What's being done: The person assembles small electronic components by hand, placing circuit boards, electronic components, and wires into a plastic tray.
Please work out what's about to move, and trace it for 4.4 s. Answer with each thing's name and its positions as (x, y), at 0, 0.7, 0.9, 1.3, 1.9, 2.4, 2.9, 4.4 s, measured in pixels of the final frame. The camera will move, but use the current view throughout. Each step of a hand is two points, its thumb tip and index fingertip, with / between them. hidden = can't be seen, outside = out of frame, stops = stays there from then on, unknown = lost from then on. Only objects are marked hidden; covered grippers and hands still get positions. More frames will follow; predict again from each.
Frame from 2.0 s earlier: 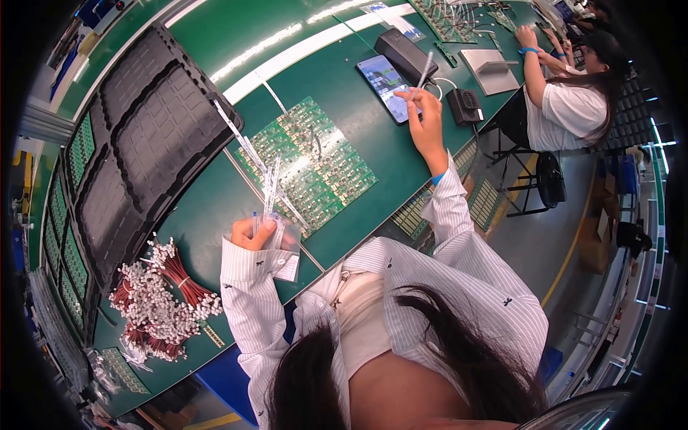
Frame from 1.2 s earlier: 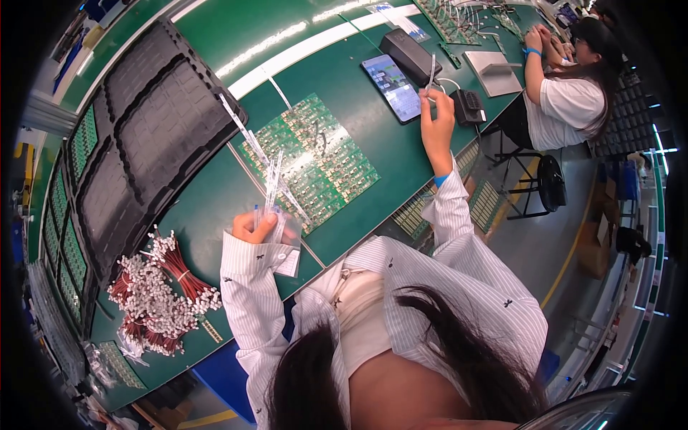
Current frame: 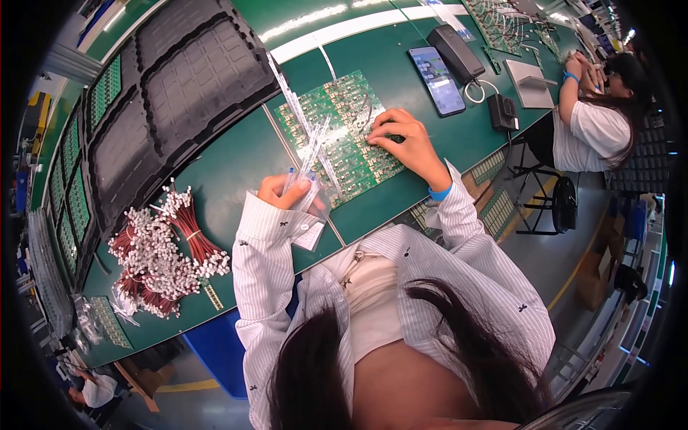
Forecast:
white ribbon cable: (378, 140) (383, 152) (381, 151) (392, 158) (366, 110) (374, 112) (358, 100) (358, 100)
right hand: (377, 142)/(374, 137) (377, 144)/(374, 140) (376, 144)/(373, 141) (376, 144)/(375, 137) (375, 141)/(375, 134) (377, 146)/(375, 136) (464, 116)/(466, 103) (346, 139)/(340, 128)

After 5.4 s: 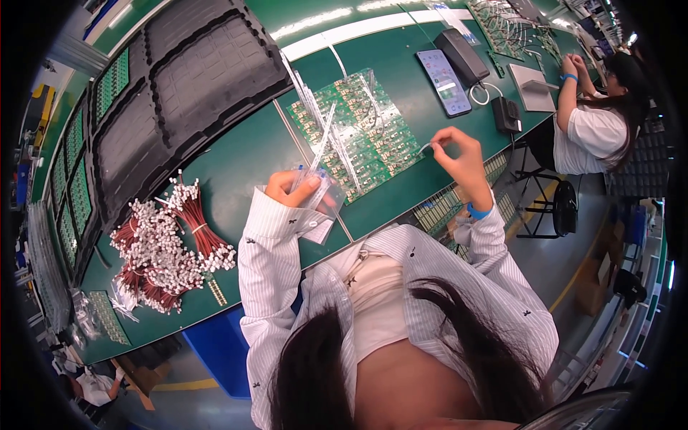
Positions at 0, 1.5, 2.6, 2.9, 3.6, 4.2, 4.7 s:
white ribbon cable: (426, 146) hidden (407, 172) (405, 166) (401, 172) (370, 113) (372, 113)
right hand: (435, 147)/(436, 140) (395, 149)/(393, 145) (395, 153)/(391, 145) (395, 152)/(390, 144) (396, 152)/(388, 144) (380, 148)/(377, 145) (381, 147)/(377, 143)

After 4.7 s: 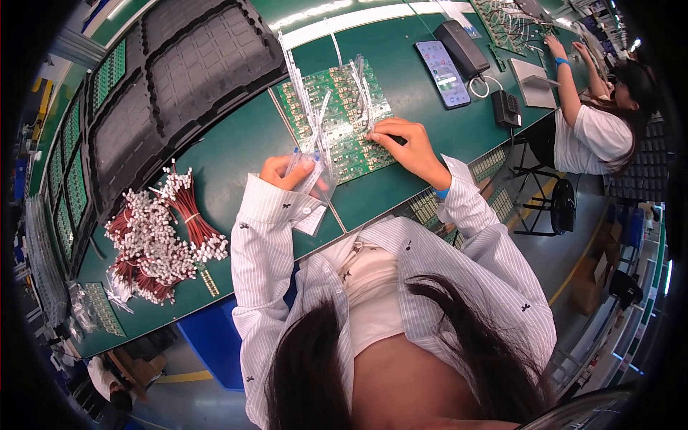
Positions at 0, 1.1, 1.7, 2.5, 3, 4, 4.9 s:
clear plastic bag of white ribbon cables: (312, 195) (320, 202) (312, 203) (289, 196) (297, 190) (287, 183) (289, 180)
white ribbon cable: (369, 103) (360, 89) hidden hidden hidden hidden hidden
white ribbon cable: (319, 121) (321, 156) (308, 140) (296, 125) (294, 125) (380, 147) (413, 153)
left hand: (313, 162)/(319, 173) (321, 184)/(327, 195) (309, 178)/(324, 185) (267, 171)/(291, 170) (290, 166)/(308, 163) (272, 155)/(292, 149) (273, 152)/(292, 149)
right hand: (377, 138)/(373, 133) (374, 112)/(361, 109) (395, 121)/(395, 109) (320, 185)/(321, 175) (326, 170)/(325, 164) (390, 147)/(387, 141) (389, 154)/(386, 148)

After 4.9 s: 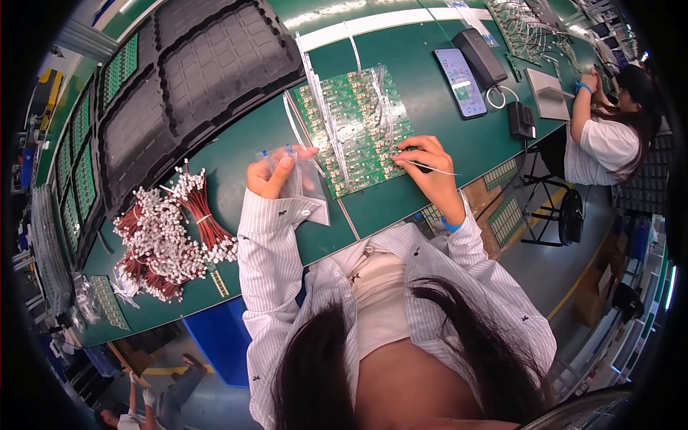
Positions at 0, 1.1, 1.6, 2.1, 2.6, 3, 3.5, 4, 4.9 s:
clear plastic bag of white ribbon cables: (303, 186) (302, 186) (303, 187) (304, 187) (303, 197) (311, 204) stops
white ribbon cable: (431, 169) (415, 173) (399, 135) (399, 131) (392, 133) stops
white ribbon cable: hidden hidden hidden hidden hidden (338, 197) (390, 192) (434, 158) (419, 180)
left hand: (288, 158)/(307, 154) (289, 158)/(308, 154) (290, 159)/(308, 155) (290, 160)/(309, 158) (291, 169)/(312, 166) (310, 180)/(327, 180) (312, 178)/(329, 179) (304, 174)/(322, 172) (304, 172)/(321, 174)
right hand: (403, 163)/(401, 157) (400, 164)/(400, 158) (398, 163)/(401, 160) (397, 162)/(400, 157) (406, 167)/(411, 161) (349, 199)/(347, 191) (394, 182)/(391, 179) (403, 175)/(405, 171) (404, 178)/(404, 173)

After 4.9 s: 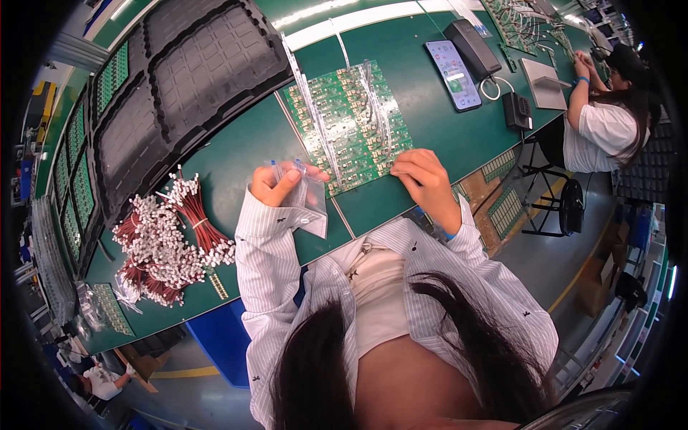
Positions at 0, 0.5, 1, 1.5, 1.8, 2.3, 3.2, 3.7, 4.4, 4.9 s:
clear plastic bag of white ribbon cables: (304, 199) (304, 198) (288, 179) (298, 208) (287, 216) (268, 221) (378, 233) (363, 221) (228, 235) (249, 194)
green circuit board panel: (348, 127) (348, 127) (382, 122) (360, 127) (352, 131) stops
white ribbon cable: (413, 175) (404, 188) (467, 124) (443, 92) (413, 78) stops
bundle of red wires with white connectors: (200, 224) (200, 224) (200, 224) (200, 224) (200, 224) (200, 224) (200, 224) (200, 224) (200, 224) (189, 206)
left hand: (296, 172)/(314, 173) (297, 172)/(313, 173) (276, 150)/(292, 145) (285, 185)/(297, 179) (272, 188)/(286, 186) (231, 197)/(244, 189) (367, 214)/(376, 208) (350, 207)/(360, 188) (247, 229)/(240, 220) (202, 214)/(173, 210)
right hand: (399, 174)/(398, 168) (397, 172)/(395, 167) (448, 150)/(452, 141) (419, 158)/(425, 130) (460, 104)/(462, 86) (464, 87)/(466, 70) (439, 158)/(428, 150) (400, 223)/(393, 208) (393, 211)/(385, 208) (481, 108)/(477, 96)

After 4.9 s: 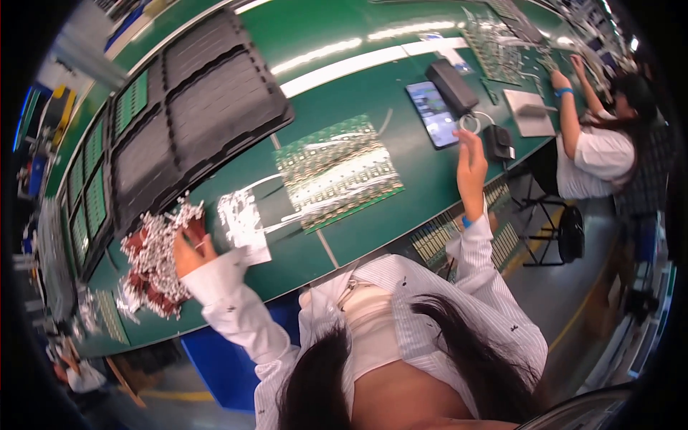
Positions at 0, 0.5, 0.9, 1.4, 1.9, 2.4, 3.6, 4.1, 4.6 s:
clear plastic bag of white ribbon cables: (243, 226) (243, 226) (243, 226) (243, 226) (220, 218) (229, 220) stops
bundle of red wires with white connectors: (195, 228) (190, 229) (176, 273) (253, 250) (229, 255) (220, 264) (346, 267) (347, 266) (240, 285)
left hand: (205, 237)/(179, 230) (180, 235)/(169, 239) (161, 259)/(170, 258) (257, 237)/(266, 230) (221, 237)/(232, 228) (210, 245)/(224, 236) (380, 256)/(369, 248) (370, 268)/(359, 264) (230, 290)/(226, 284)
right hand: (463, 145)/(459, 133) (450, 136)/(454, 116) (450, 134)/(455, 115) (445, 134)/(453, 114) (454, 139)/(453, 128) (446, 143)/(442, 129) (343, 297)/(327, 281) (341, 285)/(329, 257) (464, 138)/(456, 133)

